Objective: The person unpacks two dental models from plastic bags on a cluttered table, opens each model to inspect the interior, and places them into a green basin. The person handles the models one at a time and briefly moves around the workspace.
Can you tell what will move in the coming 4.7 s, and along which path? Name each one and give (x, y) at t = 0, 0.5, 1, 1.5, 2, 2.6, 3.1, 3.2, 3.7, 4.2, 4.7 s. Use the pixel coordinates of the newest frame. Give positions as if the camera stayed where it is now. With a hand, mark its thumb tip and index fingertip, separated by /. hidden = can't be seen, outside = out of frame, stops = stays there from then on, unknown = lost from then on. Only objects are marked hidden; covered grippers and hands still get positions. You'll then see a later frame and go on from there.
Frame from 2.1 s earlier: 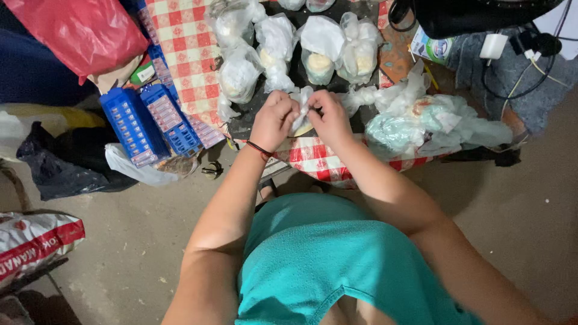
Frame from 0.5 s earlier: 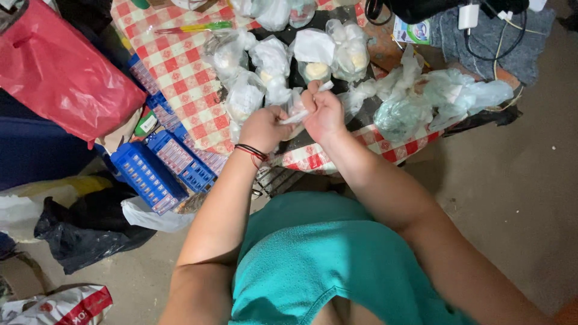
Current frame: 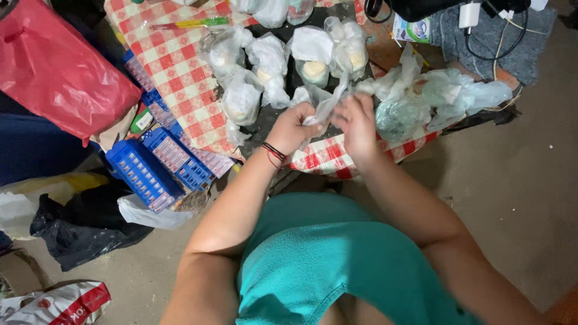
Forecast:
thin clear plastic bag: (316, 104) (331, 107) (317, 112) (295, 114) (289, 116) (285, 119) (288, 103) (288, 103) (288, 103) (288, 103) (306, 104)
white paper slip with handwriting: hidden hidden hidden hidden hidden hidden (322, 115) (317, 120) (319, 127) (258, 154) hidden
left hand: (322, 128)/(317, 119) (324, 118)/(316, 119) (288, 122)/(283, 123) (293, 133)/(283, 125) (292, 128)/(290, 120) (290, 135)/(286, 114) (282, 122)/(296, 110) (300, 122)/(298, 106) (305, 135)/(294, 111) (244, 114)/(260, 111) (303, 118)/(301, 114)
right hand: (350, 95)/(351, 93) (345, 116)/(347, 114) (363, 125)/(361, 122) (303, 126)/(313, 113) (307, 131)/(314, 115) (313, 114)/(299, 110) (341, 118)/(333, 110) (332, 123)/(327, 118) (335, 126)/(349, 101) (326, 130)/(314, 130) (306, 99)/(316, 97)

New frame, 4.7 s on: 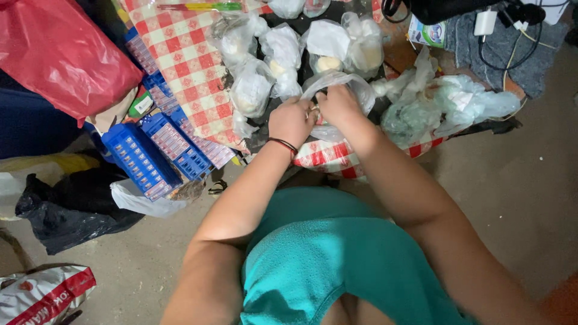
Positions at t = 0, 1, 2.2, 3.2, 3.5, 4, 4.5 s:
thin clear plastic bag: (332, 99) (333, 117) (343, 118) (340, 128) (342, 129) (342, 115) (324, 107)
dental model on metal articulator: (318, 115) (327, 118) (327, 123) (342, 137) (347, 130) (374, 117) (398, 110)
left hand: (314, 113)/(312, 109) (314, 123)/(314, 104) (316, 108)/(312, 108) (322, 128)/(320, 127) (318, 132)/(320, 129) (313, 115)/(315, 108) (298, 121)/(299, 103)
right hand: (319, 94)/(328, 92) (334, 116)/(335, 106) (325, 127)/(320, 111) (340, 154)/(349, 133) (348, 143)/(359, 128) (391, 113)/(380, 103) (426, 105)/(422, 96)

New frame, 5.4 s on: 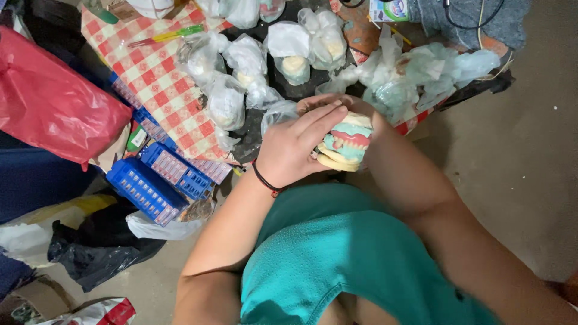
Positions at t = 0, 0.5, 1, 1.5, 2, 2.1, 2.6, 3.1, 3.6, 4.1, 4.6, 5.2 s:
thin clear plastic bag: (280, 116) (280, 116) (299, 120) (306, 131) (318, 145) (332, 151) (520, 221) outside outside outside outside outside
dental model on metal articulator: (344, 141) (365, 108) (367, 122) (385, 112) (456, 179) (452, 188) (473, 158) outside outside outside outside outside
white paper slip with handwriting: hidden hidden (300, 129) (304, 134) (309, 139) (310, 141) (430, 181) outside outside outside hidden hidden
left hand: (349, 167)/(347, 111) (294, 121)/(272, 77) (287, 118)/(290, 118) (286, 127)/(283, 98) (282, 124)/(286, 123) (296, 126)/(295, 123) (439, 163)/(446, 150) outside outside outside outside outside
right hand: (365, 81)/(348, 78) (390, 90)/(372, 85) (401, 111)/(386, 104) (387, 121)/(401, 91) (499, 154)/(452, 135) (498, 164)/(449, 145) (529, 146)/(505, 149) outside outside outside outside outside

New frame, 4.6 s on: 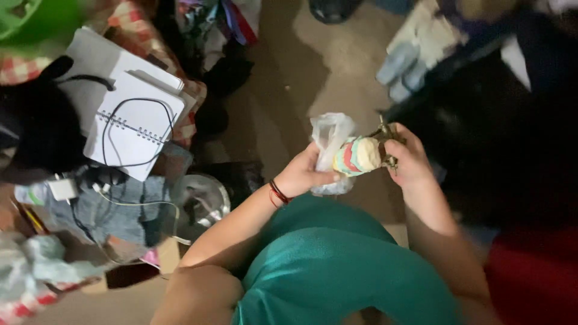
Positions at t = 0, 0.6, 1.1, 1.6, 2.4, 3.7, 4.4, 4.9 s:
thin clear plastic bag: (331, 152) (240, 74) (161, 41) (121, 17) outside (61, 42) (62, 33) hidden
dental model on metal articulator: (362, 154) outside outside outside (18, 35) outside stops
white paper slip with handwriting: hidden hidden hidden (134, 26) outside hidden hidden hidden
green plastic basin: (32, 18) (32, 18) (32, 18) (32, 18) (32, 18) (32, 18) (32, 18) outside
left hand: (343, 182)/(342, 149) (244, 87)/(237, 78) (153, 49)/(154, 43) (119, 30)/(121, 25) (92, 9)/(94, 4) (79, 52)/(81, 54) (86, 32)/(52, 26) outside/(23, 66)
right hand: (384, 144)/(384, 130) outside outside outside (20, 31)/(5, 29) (57, 17)/(30, 26) (70, 21)/(63, 33) (30, 31)/(12, 28)

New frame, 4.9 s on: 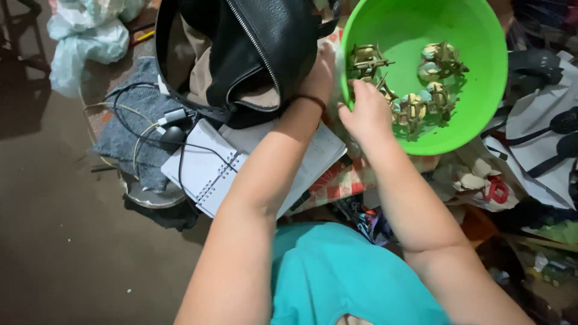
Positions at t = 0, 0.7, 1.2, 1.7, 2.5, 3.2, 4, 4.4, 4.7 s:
green plastic basin: (423, 70) (425, 74) (424, 77) (422, 79) (413, 76) (403, 67) (403, 67) hidden hidden
left hand: (329, 44)/(326, 60) (322, 53)/(316, 32) (329, 65)/(326, 61) (331, 63)/(331, 66) (338, 53)/(334, 52) (320, 124)/(319, 106) outside/(94, 318) outside outside
right hand: (340, 104)/(351, 84) (347, 106)/(351, 92) (347, 107)/(351, 97) (349, 111)/(354, 99) (335, 112)/(346, 101) (455, 150)/(454, 146) (197, 224)/(184, 211) (83, 258)/(61, 244) (11, 205)/outside

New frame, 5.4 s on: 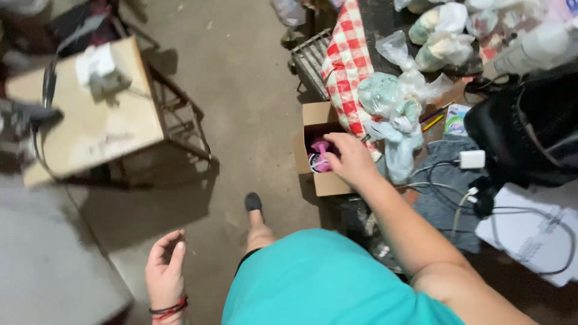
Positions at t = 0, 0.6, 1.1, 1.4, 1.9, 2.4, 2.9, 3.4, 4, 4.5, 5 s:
left hand: (182, 244)/(178, 235) (205, 29)/(209, 23) outside outside outside outside outside outside outside outside outside
right hand: (328, 153)/(326, 137) (349, 79)/(355, 69) (368, 19)/(376, 16) (374, 25)/(386, 23) outside/(376, 6) outside outside outside outside outside outside

